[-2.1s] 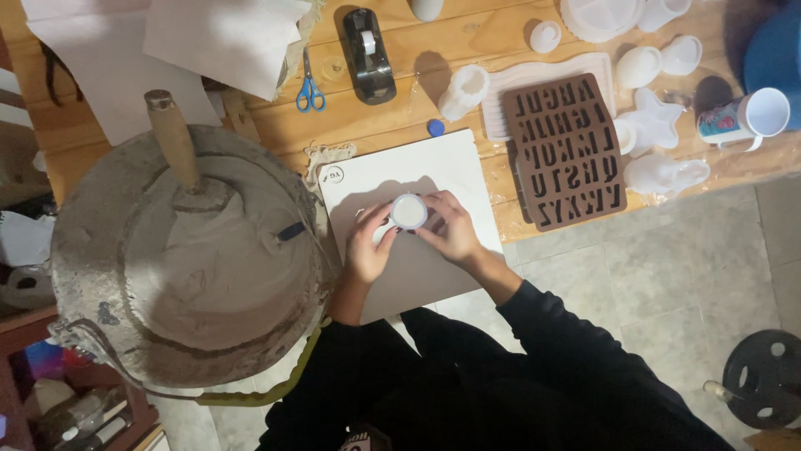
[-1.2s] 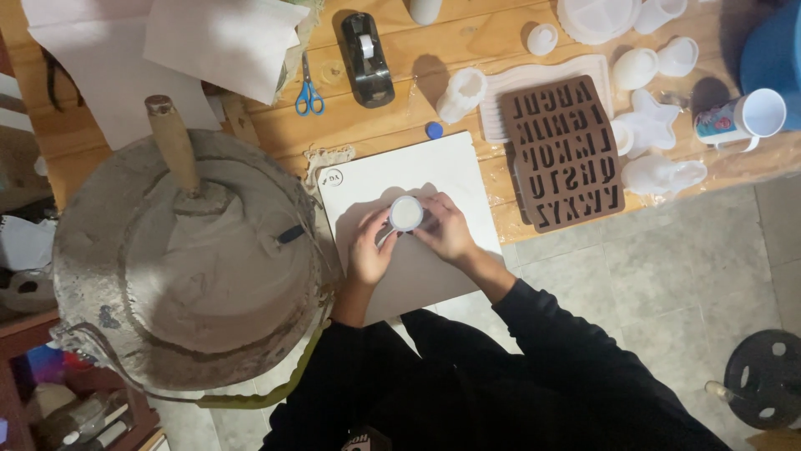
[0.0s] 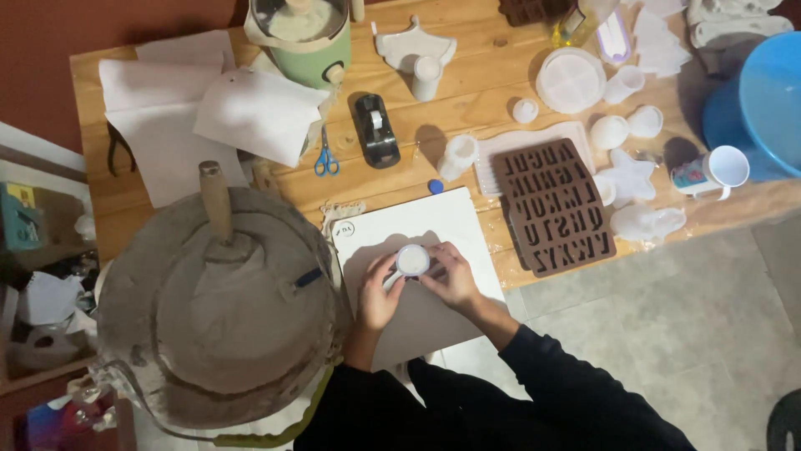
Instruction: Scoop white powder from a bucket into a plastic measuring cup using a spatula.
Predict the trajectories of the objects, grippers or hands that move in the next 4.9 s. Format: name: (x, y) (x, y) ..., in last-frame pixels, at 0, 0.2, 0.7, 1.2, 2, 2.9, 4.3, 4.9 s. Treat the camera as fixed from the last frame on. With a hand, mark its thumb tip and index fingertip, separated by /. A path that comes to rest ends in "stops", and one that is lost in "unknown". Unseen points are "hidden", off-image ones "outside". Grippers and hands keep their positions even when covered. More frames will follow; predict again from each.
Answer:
right hand: (421, 279)/(423, 251) (421, 282)/(423, 247) (418, 275)/(421, 247) (419, 277)/(421, 250) (417, 286)/(421, 263) (418, 283)/(421, 253) (450, 250)/(443, 234) (446, 245)/(435, 232)

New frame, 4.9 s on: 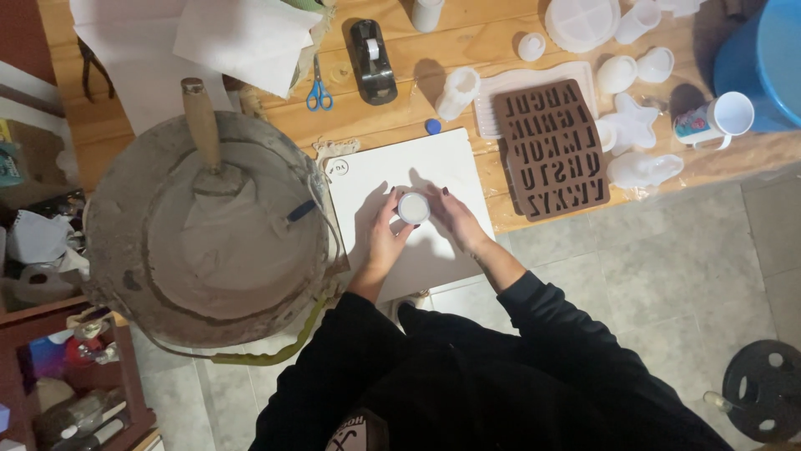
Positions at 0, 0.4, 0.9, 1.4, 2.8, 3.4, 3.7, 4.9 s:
right hand: (448, 188)/(437, 175) (447, 189)/(435, 178) (457, 195)/(451, 183) (442, 190)/(430, 181) (448, 199)/(443, 184) (447, 200)/(444, 183) (449, 207)/(441, 198) (444, 204)/(440, 192)

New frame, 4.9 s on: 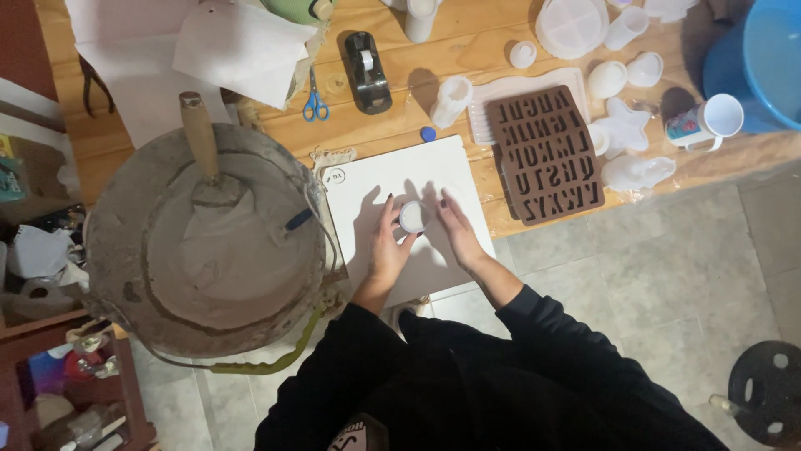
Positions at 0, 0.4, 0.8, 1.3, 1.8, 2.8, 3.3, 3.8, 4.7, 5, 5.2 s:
left hand: (418, 233)/(388, 195) (418, 232)/(389, 194) (418, 233)/(389, 194) (419, 232)/(389, 195) (406, 229)/(391, 185) (415, 234)/(390, 193) (413, 233)/(388, 193) (402, 231)/(389, 185) (413, 232)/(386, 197) stops

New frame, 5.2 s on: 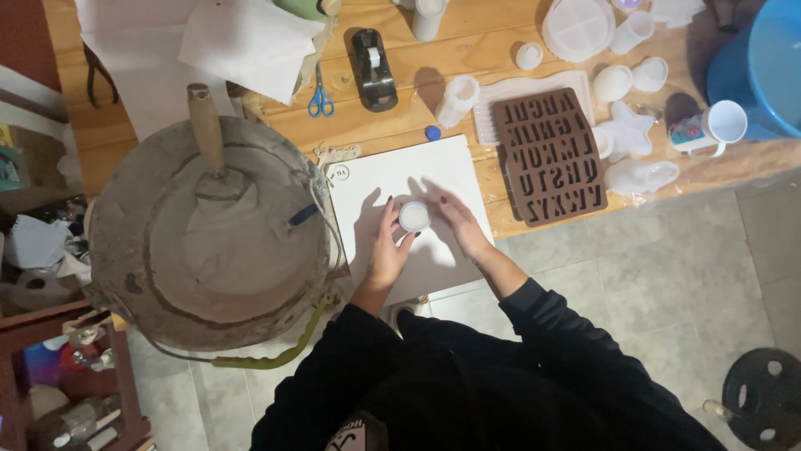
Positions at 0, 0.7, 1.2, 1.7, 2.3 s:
left hand: (415, 233)/(390, 197) (405, 240)/(382, 209) (390, 224)/(386, 207) stops
right hand: (444, 201)/(437, 184) (446, 204)/(440, 193) (454, 200)/(441, 196) (449, 201)/(438, 199) (453, 212)/(436, 207)

